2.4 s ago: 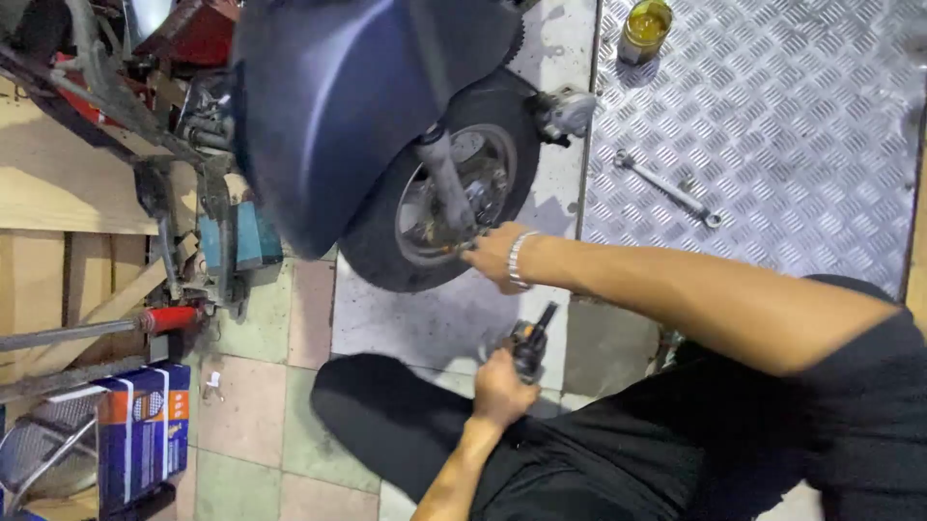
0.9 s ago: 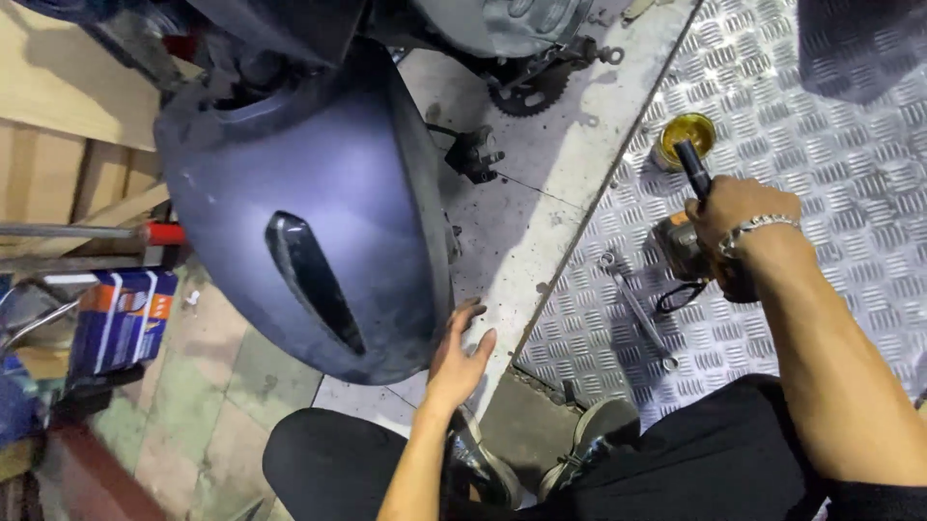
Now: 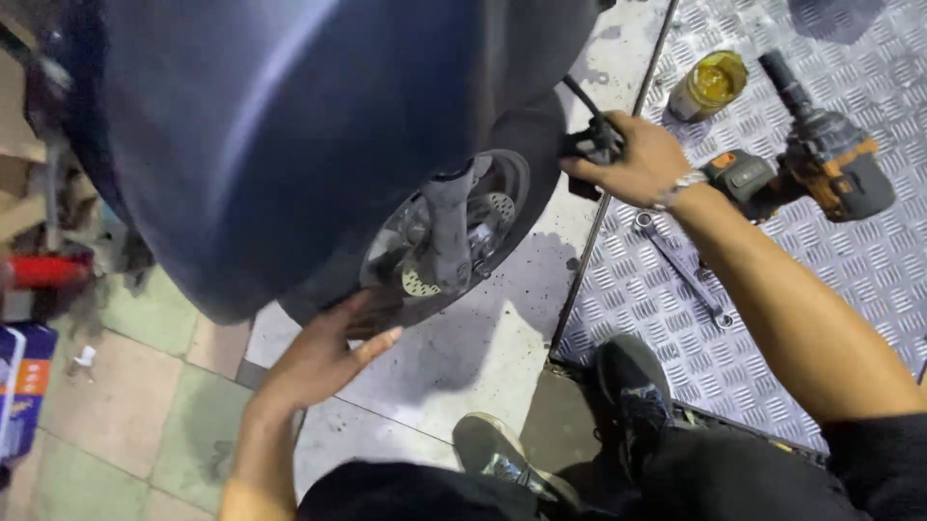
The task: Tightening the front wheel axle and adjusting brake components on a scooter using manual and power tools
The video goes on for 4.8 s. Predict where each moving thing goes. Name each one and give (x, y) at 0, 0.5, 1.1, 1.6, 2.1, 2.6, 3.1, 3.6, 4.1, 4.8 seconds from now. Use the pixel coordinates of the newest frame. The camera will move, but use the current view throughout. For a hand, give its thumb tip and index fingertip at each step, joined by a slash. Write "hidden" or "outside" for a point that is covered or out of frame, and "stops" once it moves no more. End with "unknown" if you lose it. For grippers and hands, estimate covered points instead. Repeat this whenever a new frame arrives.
grey brake caliper: (597, 145) (585, 198) (547, 200) (531, 203) (536, 200) (541, 198) (566, 189) (541, 195) (569, 199) (513, 208)
scooter front wheel: (442, 232) (423, 237) (403, 258) (391, 249) (412, 240) (404, 243) (423, 277) (423, 276) (427, 277) (431, 236)
left hand: (400, 335)/(385, 295) (381, 312)/(378, 301) (392, 326)/(390, 315) (464, 300)/(472, 268) (552, 177)/(555, 127) (476, 302)/(484, 276) (411, 291)/(418, 266) (403, 292)/(410, 273) (395, 293)/(409, 276) (393, 284)/(397, 258)
right hand: (557, 167)/(587, 130) (571, 160)/(588, 155) (531, 168)/(554, 163) (518, 213)/(526, 183) (542, 200)/(548, 175) (521, 193)/(529, 183) (563, 172)/(565, 167) (559, 158)/(541, 157) (571, 183)/(571, 189) (491, 214)/(513, 186)

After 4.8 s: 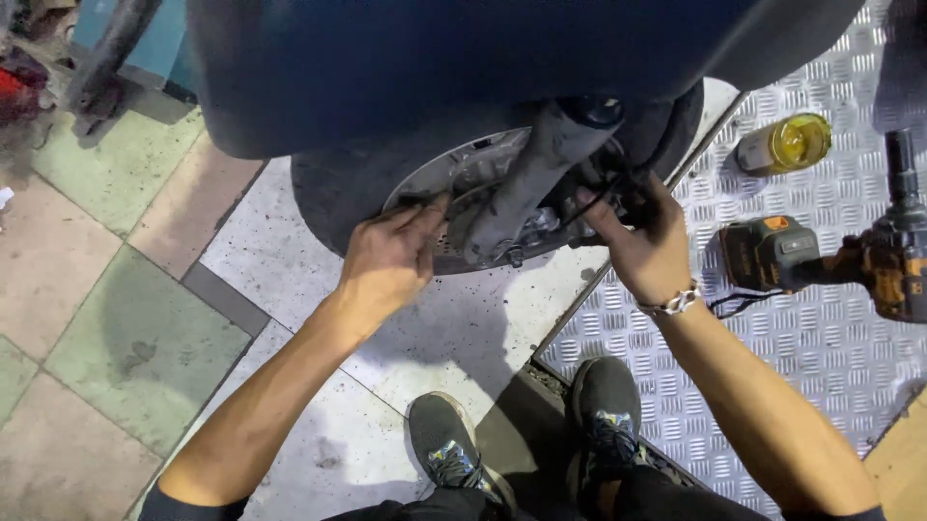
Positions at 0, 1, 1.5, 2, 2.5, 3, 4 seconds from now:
grey brake caliper: (601, 195) (583, 201) (595, 185) stops
scooter front wheel: (485, 195) (488, 196) (492, 204) (541, 199) stops
left hand: (433, 233)/(449, 206) (439, 239)/(442, 212) (461, 233)/(443, 199) (532, 254)/(536, 230) (925, 264)/(907, 227) outside outside
right hand: (578, 194)/(605, 172) (587, 206)/(604, 202) (608, 251)/(629, 222) (659, 324)/(655, 274) outside outside outside

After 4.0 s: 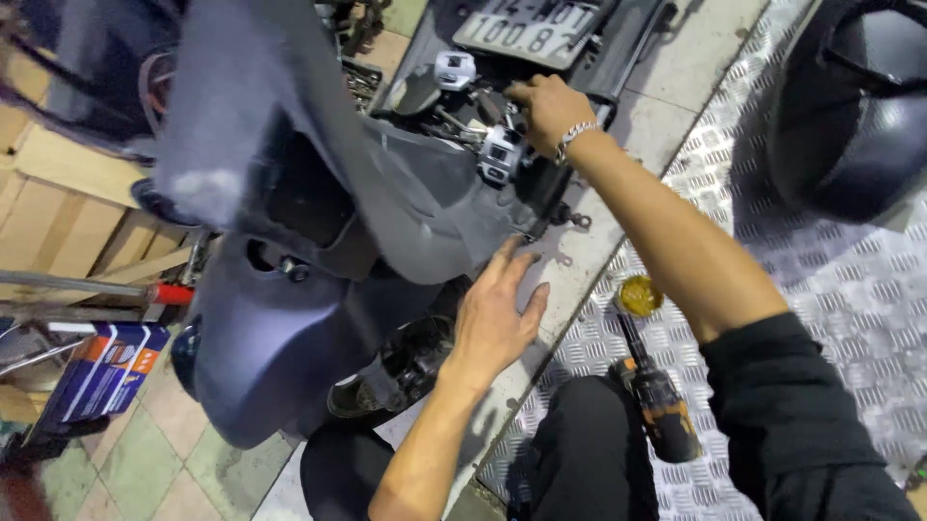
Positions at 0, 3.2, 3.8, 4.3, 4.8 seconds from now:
white license plate: (529, 29) hidden outside outside outside
left hand: (544, 288)/(534, 254) (636, 161)/(623, 144) (546, 38)/(552, 47) outside outside

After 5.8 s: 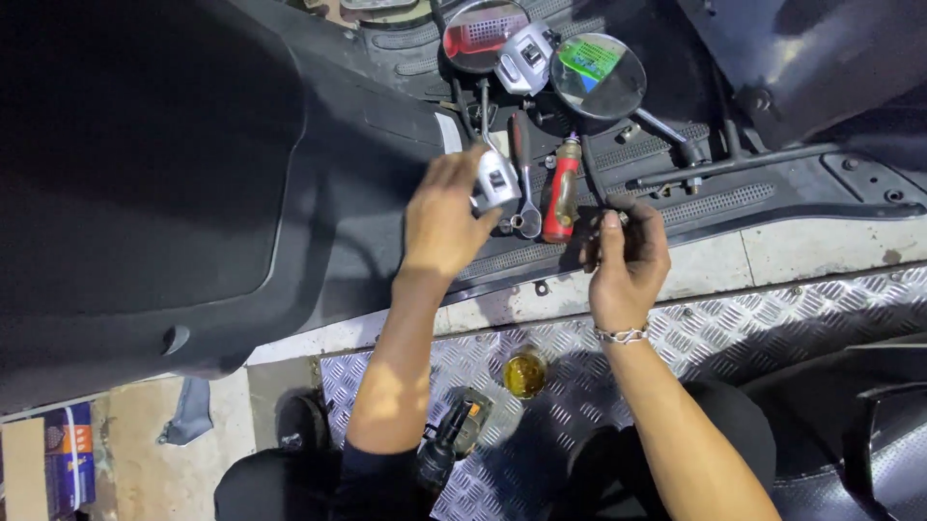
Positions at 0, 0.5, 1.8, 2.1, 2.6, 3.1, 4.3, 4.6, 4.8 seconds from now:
grey brake caliper: hidden hidden hidden hidden hidden (323, 270) (301, 285) (293, 288) (304, 283)
silver handlebar switch housing: (494, 181) (468, 217) (483, 207) (483, 207) hidden hidden hidden hidden hidden
left hand: (491, 211)/(478, 148) (469, 242)/(466, 193) (462, 380)/(460, 380) (370, 355)/(365, 344) (288, 334)/(285, 328) (233, 258)/(229, 250) (261, 272)/(266, 269) (264, 273)/(261, 262) (290, 298)/(282, 271)
right hand: (615, 213)/(614, 202) (609, 211)/(610, 203) (488, 299)/(502, 293) (324, 412)/(347, 392) (312, 381)/(332, 375) (326, 316)/(337, 311) (348, 294)/(358, 290) (321, 302)/(332, 294) (318, 302)/(326, 294)

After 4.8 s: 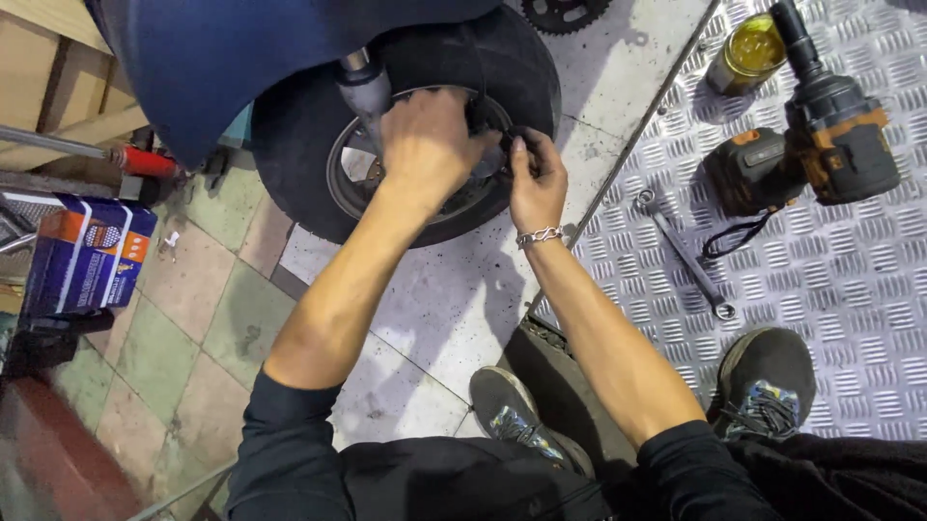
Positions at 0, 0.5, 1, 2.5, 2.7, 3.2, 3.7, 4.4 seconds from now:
grey brake caliper: (485, 137) (476, 148) (476, 148) (488, 146) (494, 147) (491, 158) (480, 167) hidden
small steel bolt: hidden hidden hidden (463, 189) (465, 185) (455, 192) (438, 194) hidden
left hand: (495, 135)/(460, 118) (487, 79)/(440, 60) (435, 171)/(429, 149) (472, 177)/(500, 110) (479, 173)/(506, 109) (472, 174)/(493, 126) (460, 171)/(477, 137) (493, 154)/(491, 138)
right hand: (517, 142)/(515, 135) (517, 140)/(514, 132) (529, 140)/(526, 133) (462, 203)/(474, 194) (466, 197)/(476, 189) (451, 202)/(463, 197) (432, 204)/(445, 199) (435, 185)/(451, 180)

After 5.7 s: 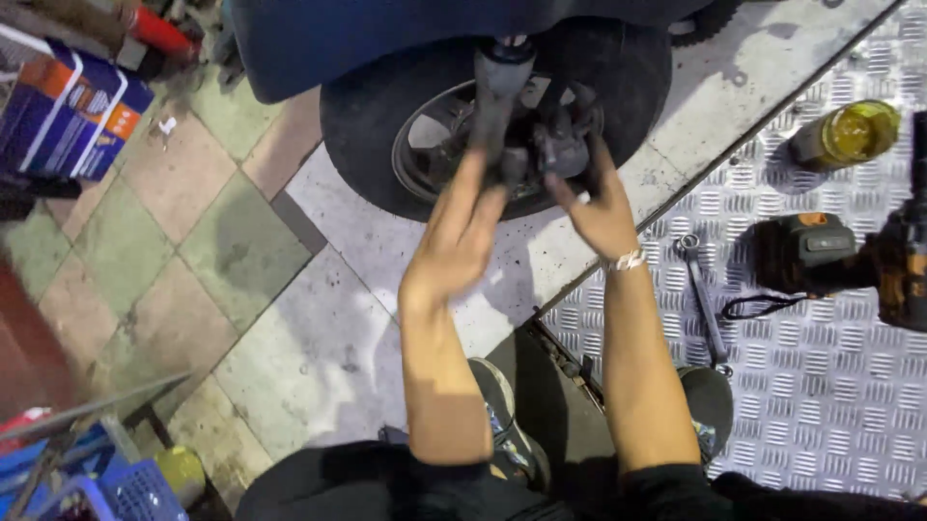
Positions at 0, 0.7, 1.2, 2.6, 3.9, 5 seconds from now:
grey brake caliper: (565, 148) (547, 164) (552, 164) (549, 164) (546, 155) (552, 156)
small steel bolt: hidden (478, 247) (499, 209) (502, 200) hidden hidden
left hand: (503, 188)/(517, 142) (498, 226)/(486, 219) (504, 220)/(489, 213) (512, 203)/(512, 210) (505, 197)/(500, 200) (511, 204)/(505, 191)
right hand: (542, 177)/(577, 132) (524, 194)/(568, 148) (529, 195)/(558, 151) (520, 186)/(562, 165) (519, 183)/(560, 157) (524, 182)/(550, 146)

